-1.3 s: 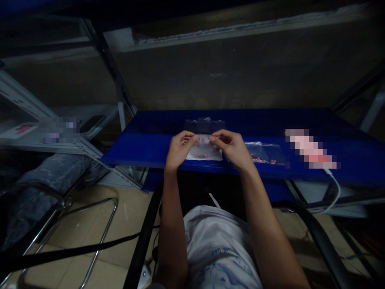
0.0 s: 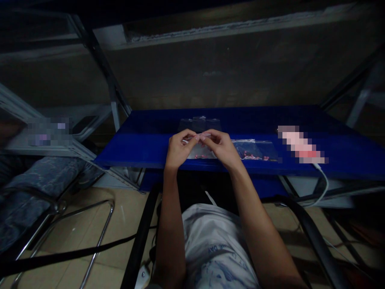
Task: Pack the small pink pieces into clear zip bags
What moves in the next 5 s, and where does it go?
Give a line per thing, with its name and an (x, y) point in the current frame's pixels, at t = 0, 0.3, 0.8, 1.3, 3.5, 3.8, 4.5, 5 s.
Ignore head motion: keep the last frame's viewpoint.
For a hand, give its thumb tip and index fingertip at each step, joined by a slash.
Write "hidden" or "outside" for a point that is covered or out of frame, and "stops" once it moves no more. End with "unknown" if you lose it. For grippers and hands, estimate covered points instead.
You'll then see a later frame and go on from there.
clear zip bag: (200, 146) (207, 147) (221, 147) (247, 140) (249, 148) stops
clear zip bag: hidden hidden hidden hidden (199, 124) (201, 124) (207, 125) (210, 130)
left hand: (200, 138)/(199, 140) (205, 137)/(204, 139) (214, 138)/(212, 139) (239, 143)/(240, 140) (197, 127)/(198, 127) (197, 127)/(199, 126) (205, 127)/(202, 118) (208, 141)/(203, 129)
right hand: (199, 137)/(200, 139) (204, 137)/(205, 140) (218, 134)/(216, 142) (246, 140)/(246, 130) (202, 128)/(203, 122) (203, 128)/(202, 123) (210, 122)/(212, 114) (217, 127)/(218, 119)

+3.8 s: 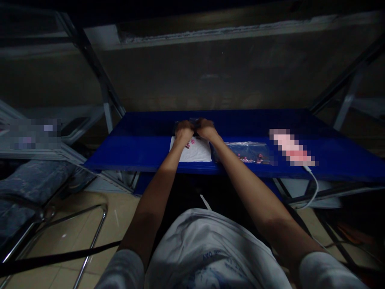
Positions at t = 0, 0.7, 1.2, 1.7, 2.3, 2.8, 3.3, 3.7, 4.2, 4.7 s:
clear zip bag: (195, 127) (200, 128) (203, 133) (199, 135) (194, 140) (194, 142) (191, 144) (181, 149) (182, 151) (184, 153)
left hand: (192, 129)/(194, 129) (199, 130)/(195, 121) (201, 144)/(197, 132) (199, 143)/(192, 127) (199, 144)/(194, 127) (199, 144)/(194, 129) (193, 144)/(189, 135) (187, 145)/(184, 136) (189, 145)/(186, 137) (193, 147)/(191, 139)
right hand: (197, 130)/(196, 125) (203, 125)/(205, 116) (210, 130)/(211, 122) (207, 134)/(211, 130) (197, 137)/(198, 138) (197, 137)/(198, 141) (200, 131)/(196, 134) (199, 138)/(195, 137) (200, 136)/(196, 136) (187, 139)/(188, 139)

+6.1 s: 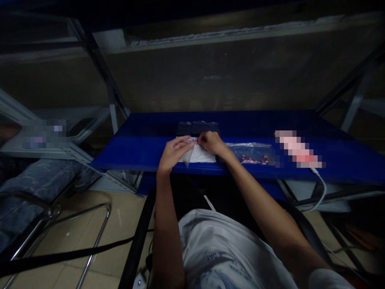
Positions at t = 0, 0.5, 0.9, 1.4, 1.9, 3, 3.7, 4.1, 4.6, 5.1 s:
right hand: (203, 142)/(198, 143) (193, 139)/(192, 141) (200, 139)/(196, 140) (201, 143)/(196, 145) (194, 139)/(191, 141) (202, 140)/(198, 141) (201, 134)/(198, 136) (200, 141)/(195, 141) (198, 137)/(196, 138) (191, 142)/(194, 148)

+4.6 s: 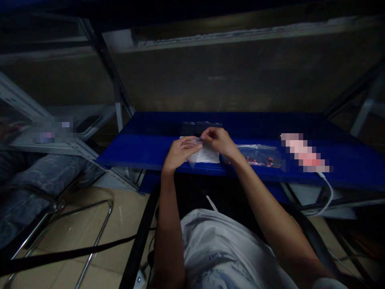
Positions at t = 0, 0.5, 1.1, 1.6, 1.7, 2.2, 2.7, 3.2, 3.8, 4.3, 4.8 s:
clear zip bag: (194, 153) (196, 151) (204, 151) (211, 149) (213, 149) (215, 149) (216, 150) (224, 151) (242, 147) (236, 151) (237, 153)
left hand: (203, 147)/(199, 140) (204, 149)/(201, 140) (201, 141)/(201, 136) (205, 138)/(203, 135) (207, 139)/(204, 136) (212, 137)/(208, 134) (215, 140)/(212, 143) (221, 141)/(219, 142) (234, 146)/(233, 139) (226, 150)/(225, 142) (227, 151)/(230, 148)
right hand: (203, 137)/(200, 139) (196, 142)/(199, 149) (205, 147)/(210, 148) (215, 140)/(218, 138) (216, 140)/(221, 138) (218, 139)/(219, 140) (215, 140)/(217, 143) (221, 141)/(223, 144) (240, 135)/(240, 138) (240, 149)/(241, 139) (240, 151)/(237, 146)

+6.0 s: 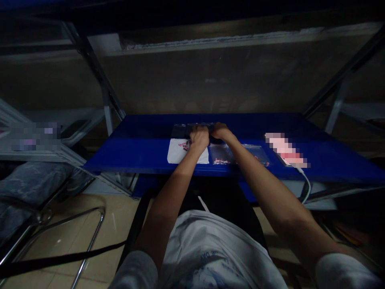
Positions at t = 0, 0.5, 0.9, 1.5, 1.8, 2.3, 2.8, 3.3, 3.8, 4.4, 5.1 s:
clear zip bag: (209, 129) (200, 132) (197, 138) (197, 146) (194, 146) (194, 141) (187, 147) (185, 146) (181, 146) (174, 148) (177, 150)
left hand: (204, 133)/(207, 132) (197, 141)/(199, 140) (189, 146)/(189, 149) (197, 150)/(186, 150) (194, 150)/(182, 147) (198, 149)/(191, 147) (189, 149)/(183, 135) (194, 150)/(189, 139) (191, 150)/(187, 142) (179, 149)/(174, 142) (184, 155)/(181, 144)

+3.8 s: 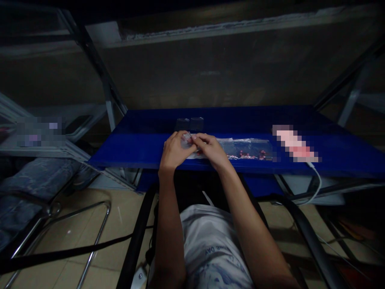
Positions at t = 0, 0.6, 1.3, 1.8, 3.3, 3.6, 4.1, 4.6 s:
clear zip bag: (186, 140) (178, 143) (182, 145) (184, 145) (186, 144) (186, 144) (186, 145) (180, 144)
left hand: (195, 144)/(191, 137) (183, 143)/(178, 136) (188, 150)/(185, 138) (192, 150)/(189, 139) (195, 149)/(192, 137) (195, 150)/(193, 138) (194, 149)/(191, 137) (187, 147)/(183, 136)
right hand: (191, 135)/(190, 143) (191, 144)/(189, 143) (195, 139)/(193, 139) (194, 140)/(191, 139) (196, 135)/(196, 139) (194, 138)/(191, 139) (198, 134)/(194, 131) (193, 142)/(191, 143)

